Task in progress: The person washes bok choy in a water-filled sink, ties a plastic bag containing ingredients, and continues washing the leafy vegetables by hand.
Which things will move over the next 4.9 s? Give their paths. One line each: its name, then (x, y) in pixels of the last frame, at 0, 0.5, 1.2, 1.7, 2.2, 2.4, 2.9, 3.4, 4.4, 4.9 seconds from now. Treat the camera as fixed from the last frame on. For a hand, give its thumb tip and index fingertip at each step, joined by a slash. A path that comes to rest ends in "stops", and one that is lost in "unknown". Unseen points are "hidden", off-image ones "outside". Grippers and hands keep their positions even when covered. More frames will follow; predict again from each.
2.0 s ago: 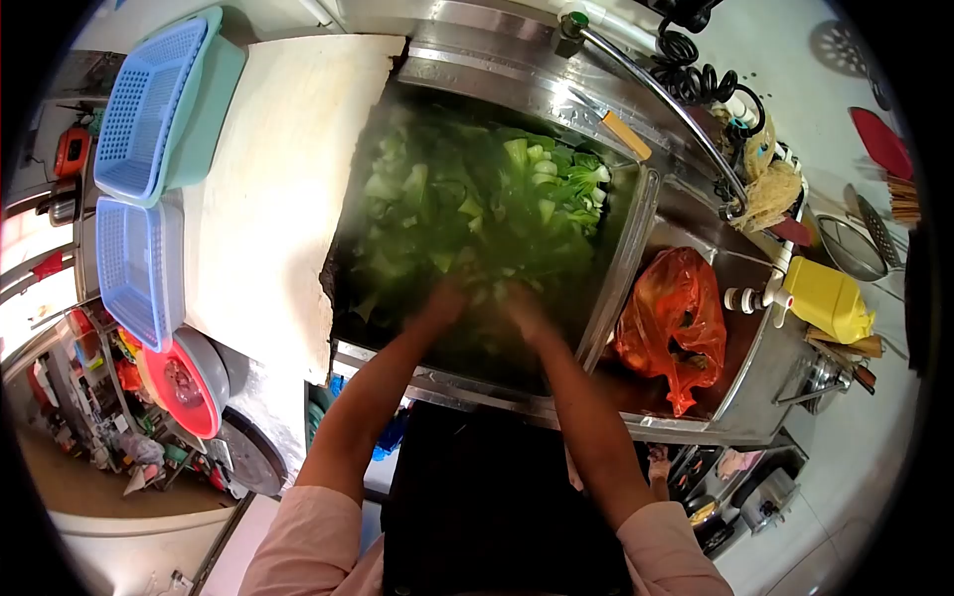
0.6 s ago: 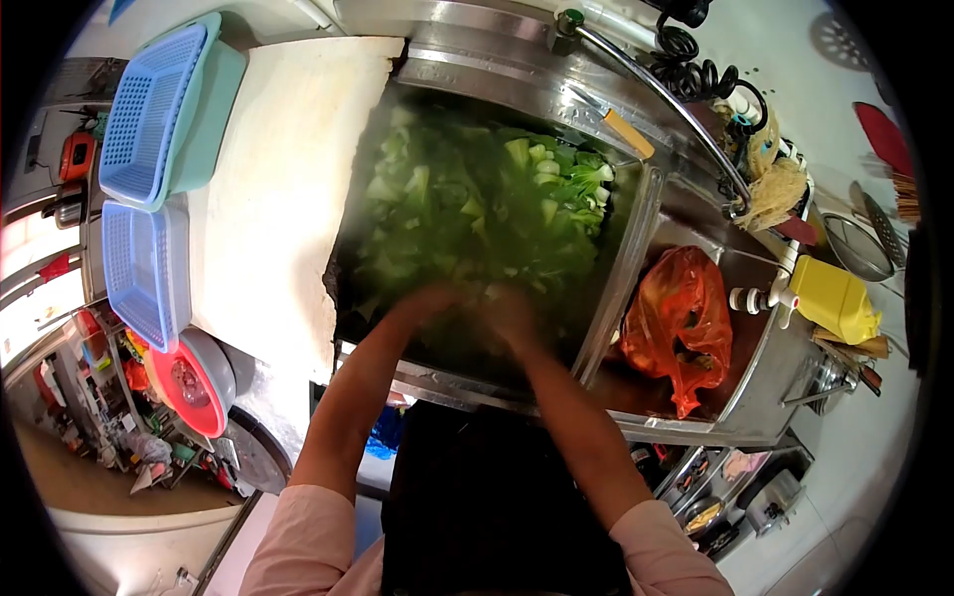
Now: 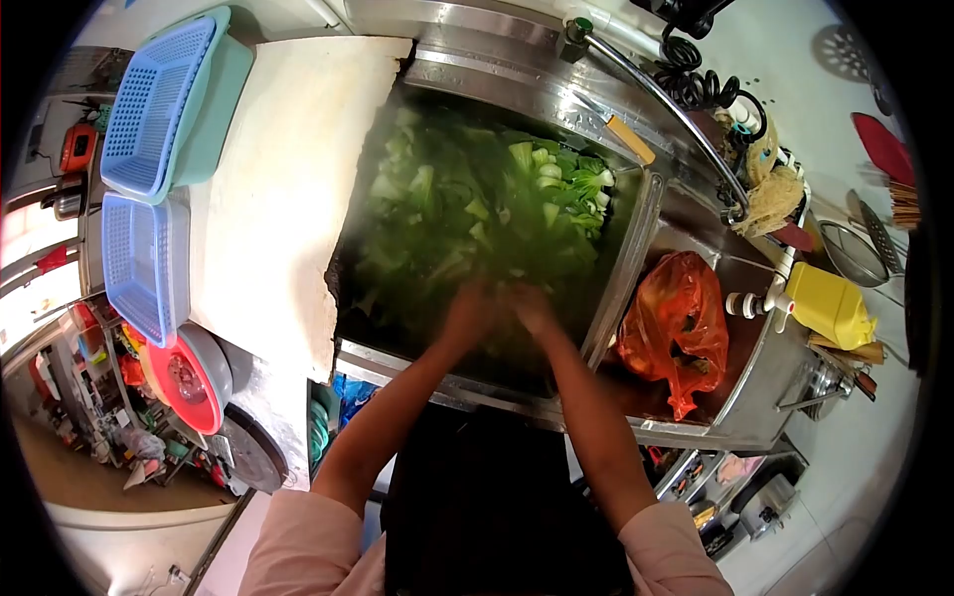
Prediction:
red plastic bag: (675, 328) (675, 328) (675, 328) (675, 328) (675, 328) (682, 332) (651, 317) (651, 328) (687, 339) (687, 339)
left hand: (500, 303)/(488, 278) (496, 309)/(493, 300) (497, 308)/(492, 307) (476, 283)/(474, 277) (494, 285)/(485, 275) (517, 298)/(504, 292) (530, 331)/(520, 301) (536, 356)/(532, 329) (606, 364)/(606, 325) (589, 330)/(604, 301)
right hand: (499, 294)/(500, 290) (496, 311)/(505, 309) (498, 307)/(504, 310) (507, 304)/(506, 298) (602, 339)/(599, 326) (702, 360)/(698, 351) (701, 303)/(700, 303) (670, 280)/(676, 273) (649, 223)/(650, 223) (656, 171)/(659, 162)

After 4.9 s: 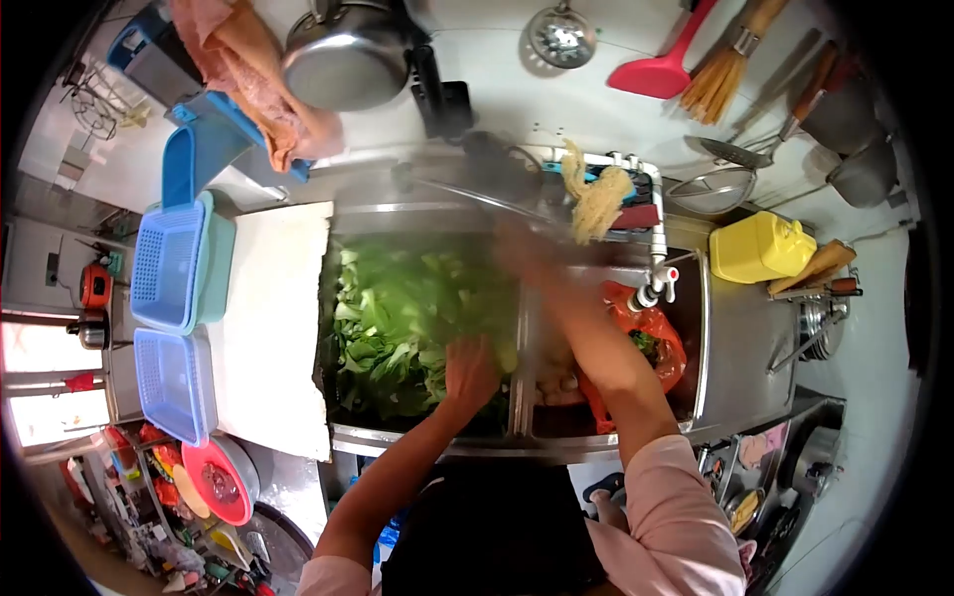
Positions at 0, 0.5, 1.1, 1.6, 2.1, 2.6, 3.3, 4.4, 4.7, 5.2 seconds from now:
head of bok choy: (502, 358) (557, 344) (558, 341) (559, 346) (555, 342) (478, 343) (423, 342) hidden hidden hidden
left hand: (490, 366)/(489, 340) (529, 352)/(528, 333) (529, 354)/(526, 329) (533, 352)/(530, 331) (533, 355)/(530, 329) (493, 365)/(477, 338) (439, 357)/(432, 347) (445, 371)/(439, 361) (443, 372)/(430, 350) (448, 370)/(436, 352)
right hand: (505, 233)/(511, 225) (552, 387)/(560, 388) (538, 380)/(555, 364) (544, 371)/(561, 359) (534, 399)/(540, 393) (524, 312)/(524, 311) (475, 304)/(487, 309) (436, 341)/(441, 349) (450, 344)/(445, 350) (443, 352)/(450, 358)

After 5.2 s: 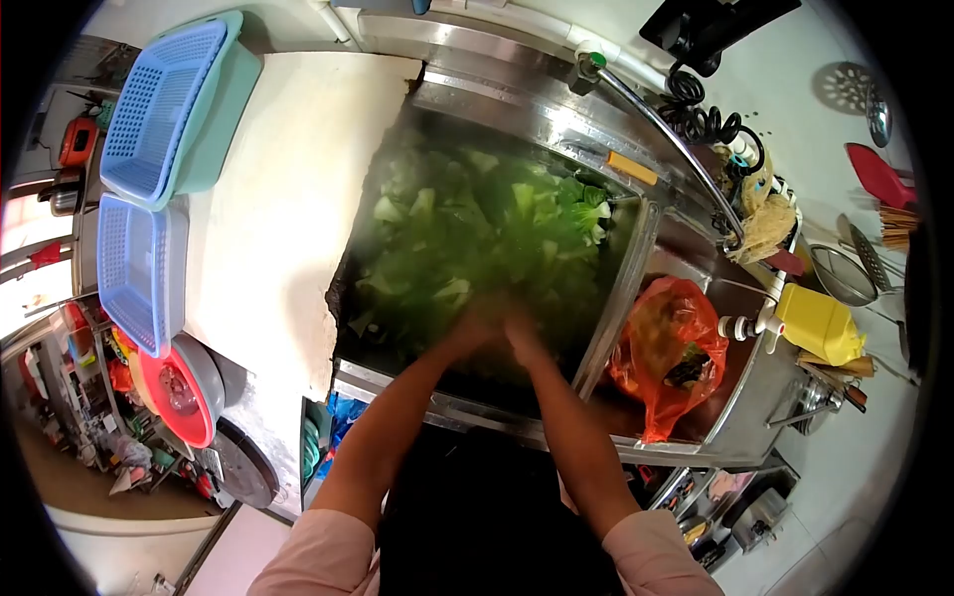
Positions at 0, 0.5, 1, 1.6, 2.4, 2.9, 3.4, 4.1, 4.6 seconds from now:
left hand: (506, 324)/(491, 294) (474, 307)/(471, 294) (481, 307)/(477, 298) (465, 308)/(465, 295) (469, 306)/(469, 294) (470, 301)/(461, 285) (501, 324)/(493, 302) (485, 323)/(492, 316) (480, 318)/(477, 307)
right hand: (502, 298)/(499, 302) (490, 306)/(491, 296) (491, 314)/(494, 294) (504, 308)/(505, 309) (506, 299)/(500, 289) (493, 300)/(503, 294) (503, 312)/(500, 304) (496, 322)/(502, 318) (492, 320)/(493, 320)

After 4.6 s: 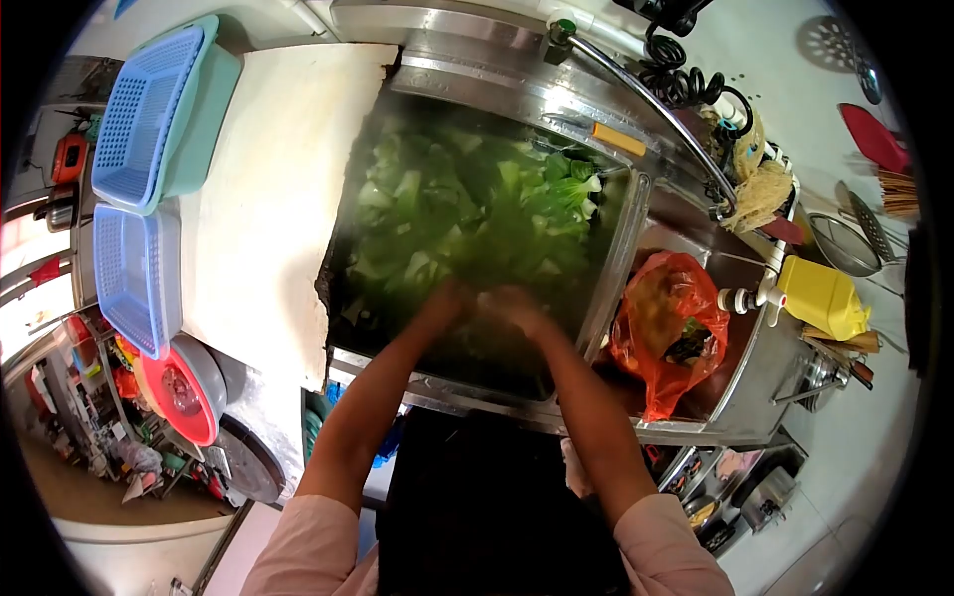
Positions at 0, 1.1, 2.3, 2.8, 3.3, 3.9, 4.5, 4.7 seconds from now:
left hand: (472, 299)/(470, 289) (480, 309)/(480, 292) (479, 310)/(476, 295) (477, 308)/(478, 296) (461, 292)/(457, 287) (429, 246)/(404, 199) (431, 257)/(443, 254) (435, 241)/(436, 230)
right hand: (484, 301)/(486, 301) (486, 311)/(491, 309) (477, 305)/(483, 315) (479, 312)/(494, 315) (501, 293)/(505, 294) (510, 221)/(545, 181) (505, 251)/(492, 249) (513, 224)/(510, 230)

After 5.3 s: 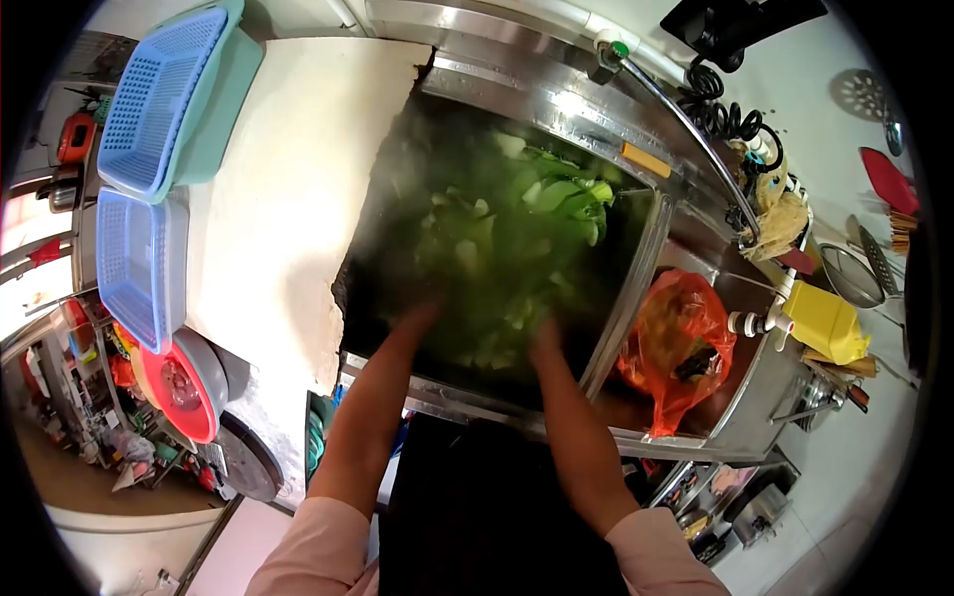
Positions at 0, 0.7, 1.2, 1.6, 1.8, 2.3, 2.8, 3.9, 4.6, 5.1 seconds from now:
red plastic bag: (678, 344) (678, 344) (678, 344) (678, 344) (678, 344) (678, 344) (678, 344) (707, 375) (668, 354) (695, 364)
left hand: (449, 277)/(437, 270) (473, 244)/(439, 201) (447, 222)/(437, 215) (435, 260)/(456, 259) (440, 250)/(423, 236) (483, 263)/(472, 210) (491, 298)/(475, 250) (536, 344)/(526, 342) (553, 393)/(547, 389) (600, 376)/(596, 371)
right hand: (544, 293)/(525, 290) (552, 230)/(568, 202) (540, 198)/(546, 200) (542, 248)/(518, 247) (566, 232)/(557, 234) (507, 261)/(518, 230) (556, 278)/(568, 255) (693, 375)/(691, 370) (645, 322)/(653, 320) (677, 356)/(676, 350)

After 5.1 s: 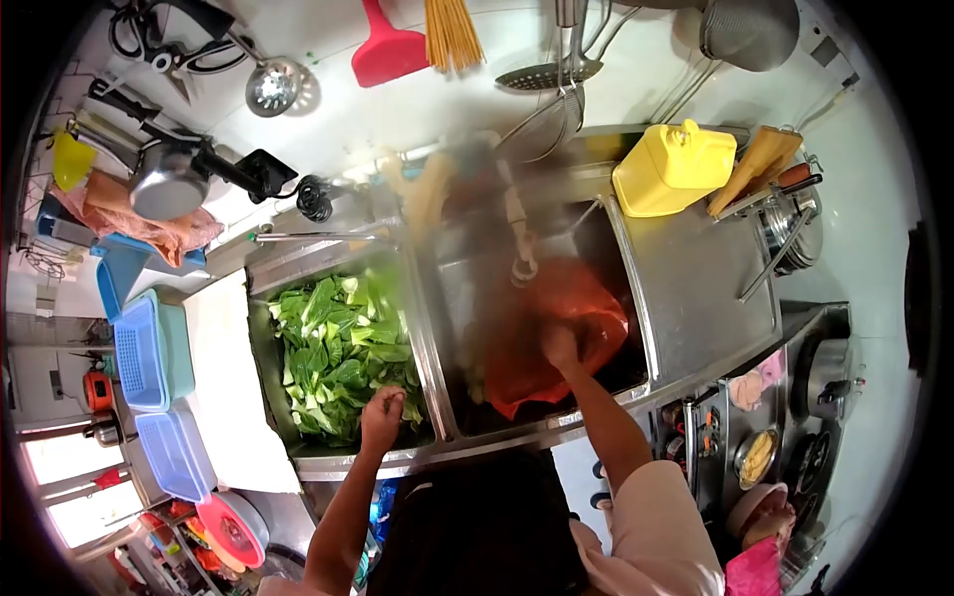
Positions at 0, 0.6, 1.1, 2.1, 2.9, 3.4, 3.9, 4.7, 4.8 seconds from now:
head of bok choy: hidden (536, 327) (419, 361) (445, 361) (445, 355) (444, 356) (438, 353) (357, 361) (358, 360)
left hand: (399, 398)/(400, 396) (408, 401)/(411, 398) (419, 359)/(424, 351) (426, 369)/(419, 344) (426, 364)/(424, 340) (423, 363)/(424, 342) (433, 363)/(422, 333) (373, 365)/(364, 359) (367, 361)/(363, 360)
right hand: (540, 335)/(541, 331) (546, 346)/(555, 339) (427, 366)/(428, 331) (454, 376)/(455, 366) (442, 382)/(456, 385) (444, 384)/(454, 381) (467, 387)/(474, 385) (367, 293)/(369, 287) (359, 344)/(369, 342)

